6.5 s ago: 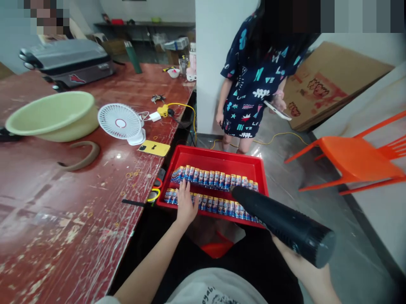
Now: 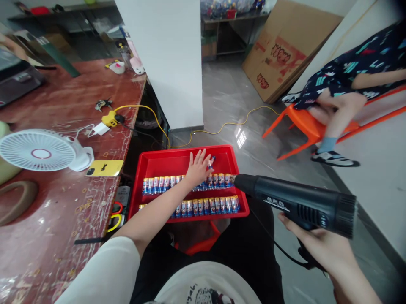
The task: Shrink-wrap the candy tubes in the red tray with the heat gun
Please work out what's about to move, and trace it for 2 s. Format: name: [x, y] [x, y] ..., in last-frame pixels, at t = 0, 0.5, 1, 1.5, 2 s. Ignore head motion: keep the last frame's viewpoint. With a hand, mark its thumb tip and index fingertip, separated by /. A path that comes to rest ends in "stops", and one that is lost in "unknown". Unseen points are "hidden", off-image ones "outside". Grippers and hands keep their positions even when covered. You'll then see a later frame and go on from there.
black heat gun: [299, 205] [283, 196] [263, 194] [243, 193] [224, 197]
left hand: [213, 172]/[210, 157] [202, 175]/[198, 160] [187, 193]/[187, 176] [175, 163]/[173, 156] [167, 194]/[167, 180]
right hand: [281, 216]/[285, 214] [268, 210]/[279, 221] unknown

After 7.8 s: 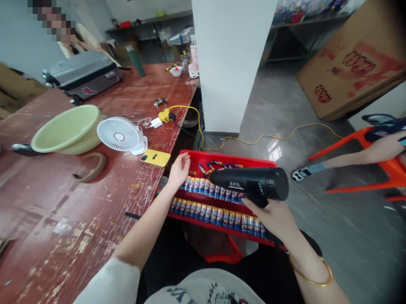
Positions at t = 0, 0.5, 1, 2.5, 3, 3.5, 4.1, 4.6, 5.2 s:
black heat gun: [252, 183] hidden hidden [378, 192] [273, 202] [275, 197] [278, 201] [263, 207] [235, 156]
left hand: [191, 162]/[190, 154] [178, 210]/[178, 203] [174, 206]/[174, 201] [181, 200]/[181, 195] [194, 187]/[180, 178] [189, 188]/[184, 177] [189, 183]/[182, 179] [184, 178]/[185, 179] [196, 179]/[195, 179]

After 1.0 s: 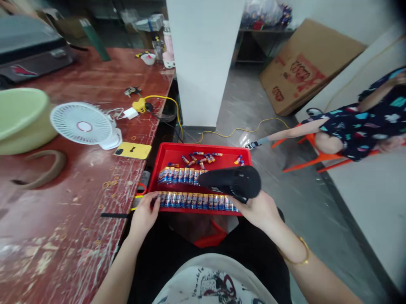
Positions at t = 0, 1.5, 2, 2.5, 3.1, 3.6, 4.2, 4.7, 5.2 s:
black heat gun: hidden [319, 160] [252, 178] [254, 172] [256, 175] [245, 182] [219, 142] [231, 168] [250, 173]
left hand: [161, 198]/[161, 193] [168, 191]/[167, 187] [180, 178]/[165, 171] [175, 179]/[169, 169] [175, 174]/[167, 172] [169, 170]/[170, 171] [182, 171]/[180, 171] [182, 180]/[180, 179] [177, 181]/[177, 180]

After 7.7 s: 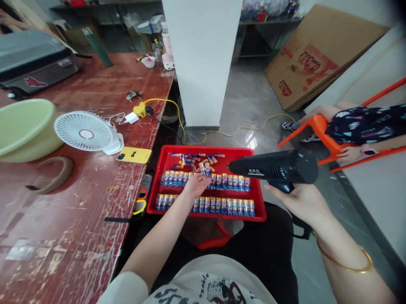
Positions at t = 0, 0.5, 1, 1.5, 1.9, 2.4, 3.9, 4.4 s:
black heat gun: [278, 168] [253, 152] [278, 165] [280, 159] [314, 176] [306, 169] [308, 205] [272, 198]
left hand: [201, 173]/[204, 172] [208, 185]/[210, 186] [209, 168]/[212, 167] [228, 184]/[229, 189] [227, 168]/[229, 166] [241, 179]/[241, 179] unknown
right hand: [267, 184]/[276, 189] [248, 168]/[257, 172] [266, 180]/[281, 192] [269, 176]/[284, 187] [296, 191]/[311, 205] [293, 183]/[311, 195] [292, 222]/[302, 230] [260, 216]/[271, 226]

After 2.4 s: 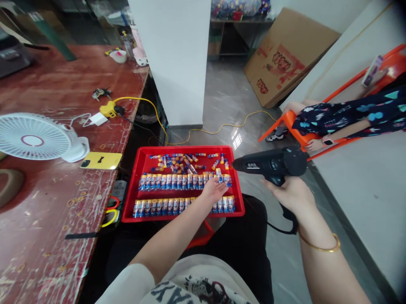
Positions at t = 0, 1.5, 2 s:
black heat gun: [273, 165] [275, 199] [243, 196]
right hand: [262, 180]/[277, 189] [261, 217]/[272, 223] [233, 215]/[244, 223]

